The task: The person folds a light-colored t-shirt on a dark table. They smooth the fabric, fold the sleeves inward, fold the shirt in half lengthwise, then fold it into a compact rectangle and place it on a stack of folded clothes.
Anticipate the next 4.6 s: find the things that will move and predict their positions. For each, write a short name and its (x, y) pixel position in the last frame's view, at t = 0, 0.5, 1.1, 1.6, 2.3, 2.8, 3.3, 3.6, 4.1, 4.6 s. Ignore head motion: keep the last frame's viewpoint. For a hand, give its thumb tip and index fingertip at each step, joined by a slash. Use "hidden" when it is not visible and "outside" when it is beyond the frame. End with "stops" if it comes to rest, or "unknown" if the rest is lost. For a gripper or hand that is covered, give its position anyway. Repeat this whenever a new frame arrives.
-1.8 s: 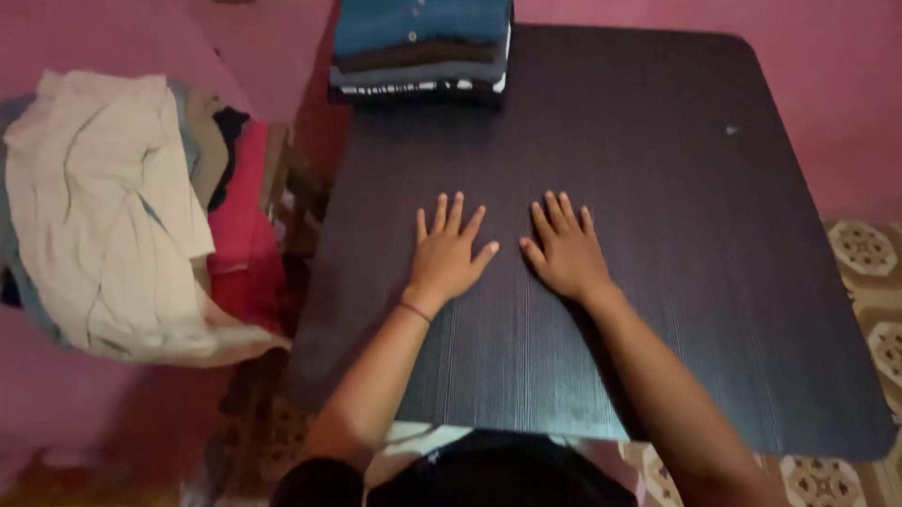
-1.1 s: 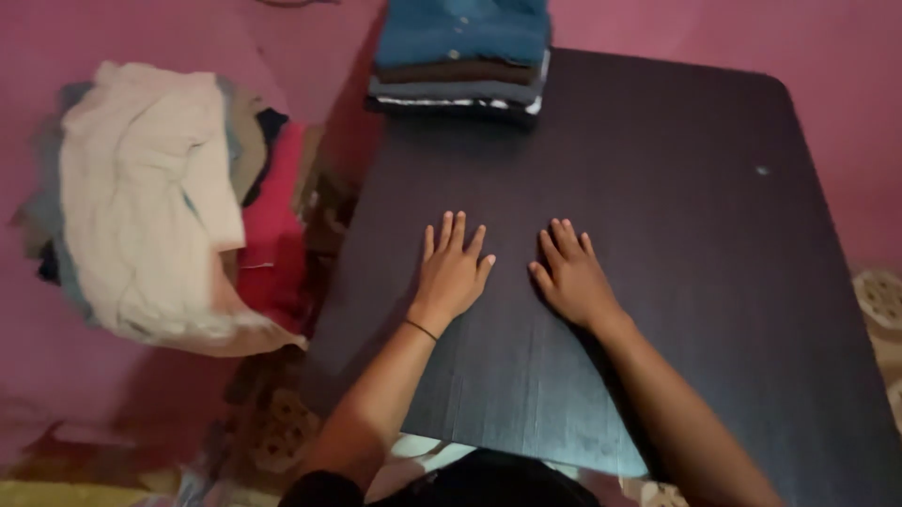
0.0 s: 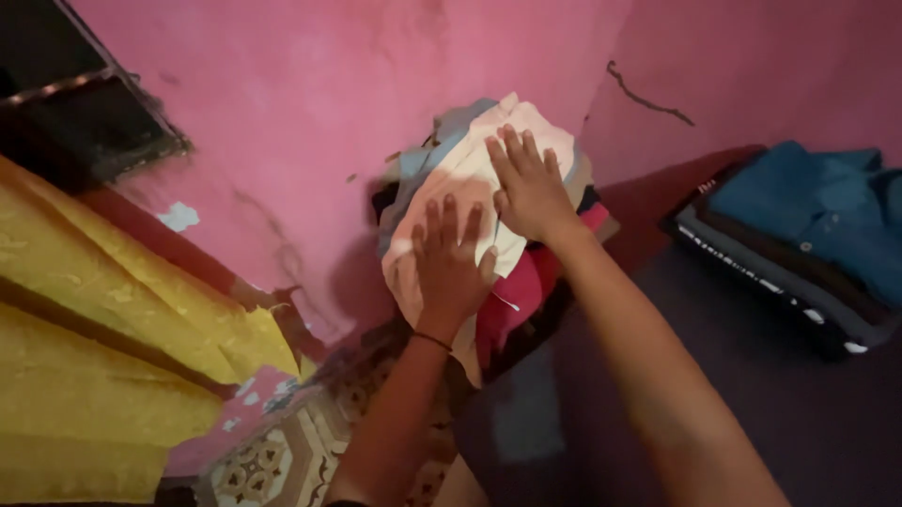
light peach t-shirt: (472, 211) (487, 209) (594, 297) (733, 486) outside outside outside outside outside outside
left hand: (494, 251)/(479, 205) (479, 228)/(477, 205) (689, 384)/(692, 360) outside (689, 486)/(707, 451) (739, 465)/(739, 433) outside/(726, 481) (732, 467)/(745, 452) (730, 478)/(732, 455) (775, 413)/(810, 399)
right hand: (501, 194)/(490, 141) (532, 206)/(525, 178) (757, 387)/(735, 359) outside (763, 499)/(779, 458) outside outside outside outside outside

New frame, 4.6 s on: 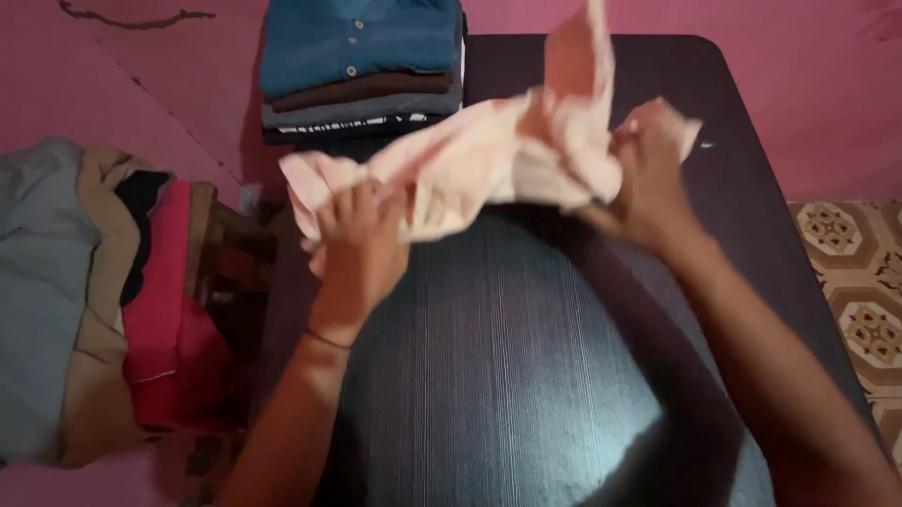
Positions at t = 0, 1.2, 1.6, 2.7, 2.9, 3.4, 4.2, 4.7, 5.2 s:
light peach t-shirt: (486, 162) (511, 247) (521, 281) (524, 307) (527, 301) (517, 342) (516, 325) (514, 343) (508, 343)
left hand: (401, 227)/(401, 198) (465, 283)/(442, 220) (446, 218)/(434, 206) (441, 209)/(411, 195) (443, 197)/(420, 177) (437, 273)/(408, 235) (420, 235)/(397, 207) (420, 252)/(384, 224) (414, 256)/(380, 231)
right hand: (564, 198)/(613, 128) (595, 344)/(577, 256) (623, 307)/(604, 265) (580, 200)/(602, 180) (577, 207)/(594, 178) (576, 248)/(595, 206) (599, 227)/(621, 203) (581, 243)/(606, 204) (576, 248)/(607, 222)

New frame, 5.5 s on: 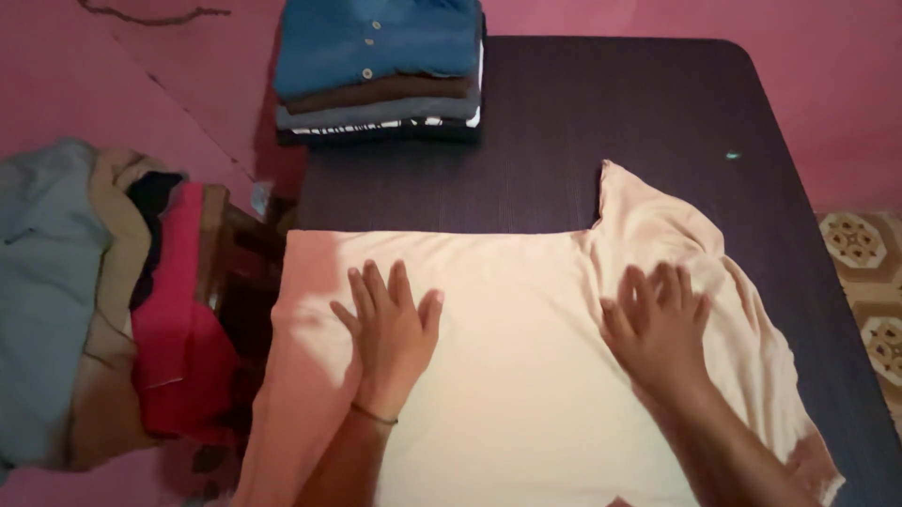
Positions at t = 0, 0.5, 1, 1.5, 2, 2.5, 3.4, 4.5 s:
light peach t-shirt: (521, 373) (524, 354) (530, 349) (542, 345) (546, 348) (532, 349) (529, 350) (538, 345)
left hand: (440, 297)/(399, 266) (443, 239)/(409, 210) (606, 239)/(600, 216) (614, 240)/(605, 207) (586, 235)/(598, 217) (612, 235)/(606, 228) (618, 222)/(598, 222) (606, 208)/(595, 204)
right hand: (601, 304)/(631, 273) (602, 232)/(629, 190) (704, 169)/(697, 178) (637, 191)/(648, 180) (674, 297)/(651, 271) (655, 288)/(664, 268) (715, 236)/(716, 249) (728, 218)/(746, 228)

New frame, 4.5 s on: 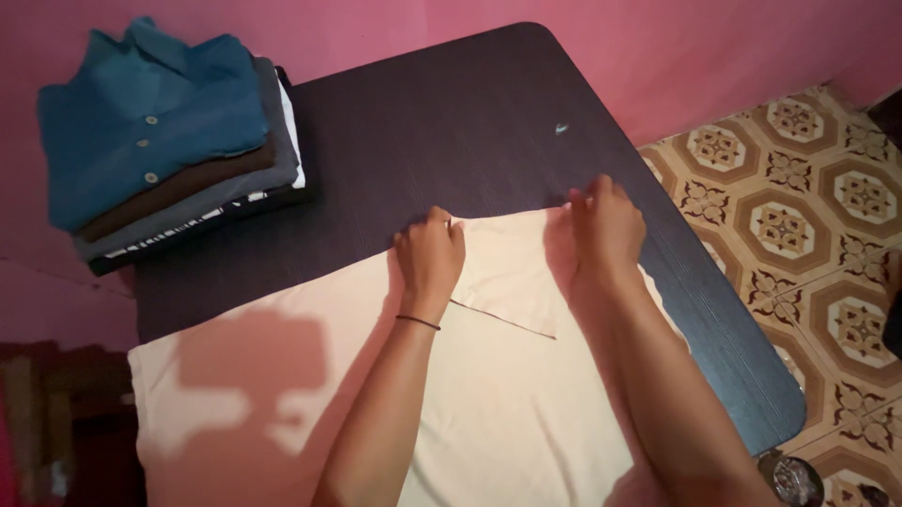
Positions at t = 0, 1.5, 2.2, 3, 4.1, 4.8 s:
light peach t-shirt: (437, 392) (441, 406) (422, 401) (406, 375) (416, 381) (418, 378)
left hand: (457, 228)/(447, 226) (336, 302)/(316, 291) (292, 322)/(239, 302) (277, 332)/(232, 308) (262, 299)/(236, 275) (195, 302)/(155, 285)
right hand: (572, 199)/(592, 202) (494, 270)/(499, 254) (482, 266)/(484, 223) (482, 214)/(485, 181) (457, 238)/(452, 208) (456, 235)/(452, 205)

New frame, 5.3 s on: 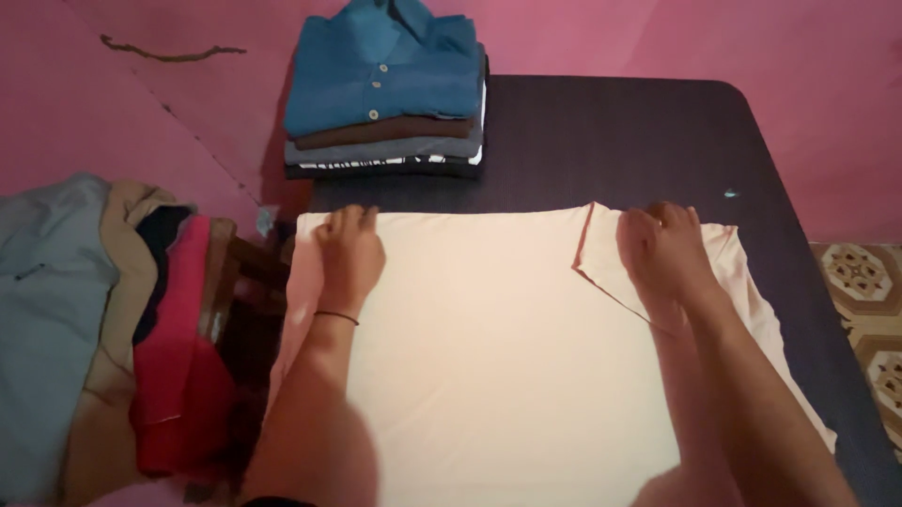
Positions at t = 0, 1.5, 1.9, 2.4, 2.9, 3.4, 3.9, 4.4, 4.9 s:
light peach t-shirt: (521, 366) (525, 433) (522, 429) (529, 423) (526, 408) (537, 408) (535, 409) (551, 409) (531, 420)
left hand: (370, 237)/(375, 212) (323, 358)/(323, 355) (312, 350)/(311, 337) (460, 317)/(468, 312) (683, 309)/(693, 295) (707, 333)/(707, 296) (711, 334)/(701, 288) (688, 351)/(695, 301) (445, 319)/(444, 278)
right hand: (624, 235)/(627, 230) (693, 331)/(699, 301) (726, 317)/(727, 292) (764, 293)/(759, 286) (746, 277)/(750, 288) (766, 285)/(771, 305) (748, 294)/(755, 308) (711, 284)/(716, 267) (692, 284)/(701, 262)

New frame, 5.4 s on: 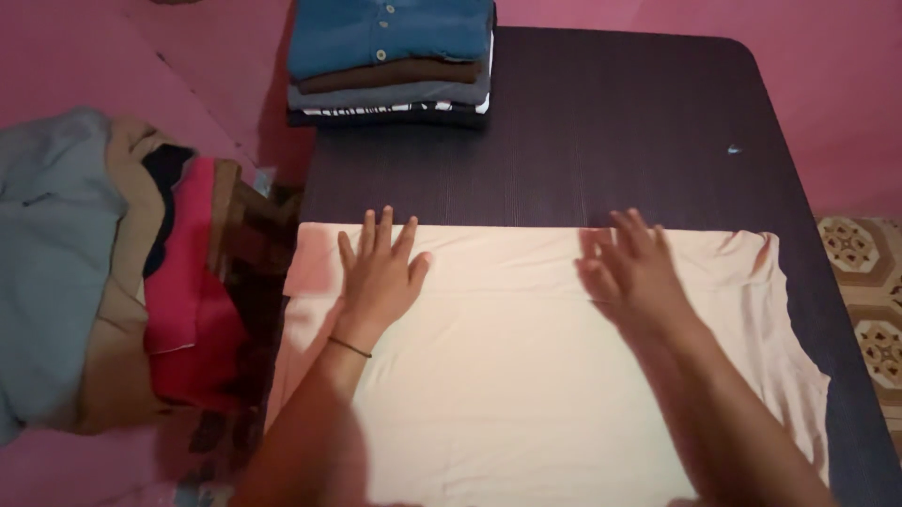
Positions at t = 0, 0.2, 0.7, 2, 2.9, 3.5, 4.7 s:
light peach t-shirt: (528, 366) (533, 365) (539, 367) (532, 267) (537, 261) (529, 265) (542, 250)
left hand: (426, 258)/(414, 223) (421, 263)/(393, 221) (427, 275)/(390, 235) (428, 171)/(394, 140) (424, 282)/(419, 232) (601, 343)/(611, 294) (647, 422)/(654, 416)
right hand: (583, 278)/(590, 239) (575, 281)/(576, 240) (605, 285)/(616, 247) (592, 174)/(598, 143) (626, 301)/(627, 259) (688, 332)/(702, 291) (758, 452)/(738, 430)

